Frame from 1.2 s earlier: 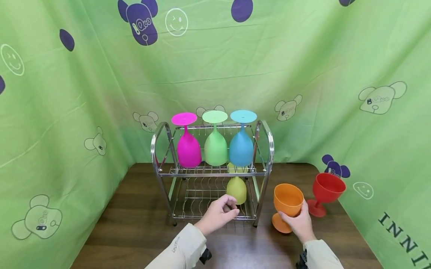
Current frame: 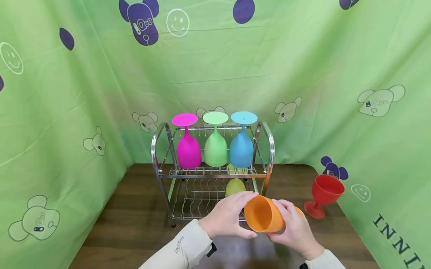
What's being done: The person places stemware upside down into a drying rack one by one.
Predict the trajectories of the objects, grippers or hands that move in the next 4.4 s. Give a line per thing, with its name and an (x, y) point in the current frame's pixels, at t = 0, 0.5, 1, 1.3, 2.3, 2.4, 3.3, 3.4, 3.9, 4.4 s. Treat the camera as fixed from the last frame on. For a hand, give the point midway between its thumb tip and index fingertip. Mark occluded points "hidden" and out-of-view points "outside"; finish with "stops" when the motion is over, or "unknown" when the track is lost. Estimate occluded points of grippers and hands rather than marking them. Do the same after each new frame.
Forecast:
orange plastic goblet: (269, 215) (261, 217) (248, 212) (239, 211) (233, 217) (233, 216) (227, 209) (227, 206) (218, 200) (222, 196)
left hand: (269, 214) (264, 218) (247, 216) (231, 215) (226, 221) (227, 219) (205, 199) (197, 197) (168, 183) (173, 181)
right hand: (281, 216) (266, 215) (261, 218) (262, 232) (247, 217) (247, 215) (237, 210) (237, 208) (232, 204) (232, 196)

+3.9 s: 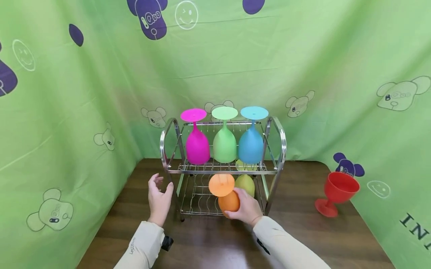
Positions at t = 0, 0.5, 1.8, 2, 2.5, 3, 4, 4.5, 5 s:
orange plastic goblet: (227, 197) (230, 192) (224, 184) stops
red plastic goblet: (337, 192) (337, 192) (337, 192) (337, 192) (337, 192) (337, 192) (337, 190) (315, 205) (309, 208)
left hand: (176, 179) (182, 177) (182, 177) (182, 177) (182, 179) (182, 185) (211, 197) (225, 205) (240, 210)
right hand: (240, 200) (241, 192) (239, 188) (240, 187) (238, 194) (278, 217) (354, 192) (333, 210) (328, 206)

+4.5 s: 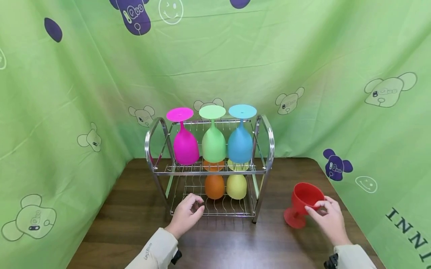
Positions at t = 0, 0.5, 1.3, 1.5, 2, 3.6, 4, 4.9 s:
red plastic goblet: (304, 203) (298, 205) (286, 209) (278, 216) (258, 225) (231, 212) (218, 209) (198, 195)
left hand: (214, 206) (230, 210) (251, 212) (260, 213) (262, 222) (224, 215) (192, 197) (171, 167)
right hand: (323, 207) (318, 203) (298, 211) (291, 218) (267, 224) (241, 212) (227, 209) (212, 198)

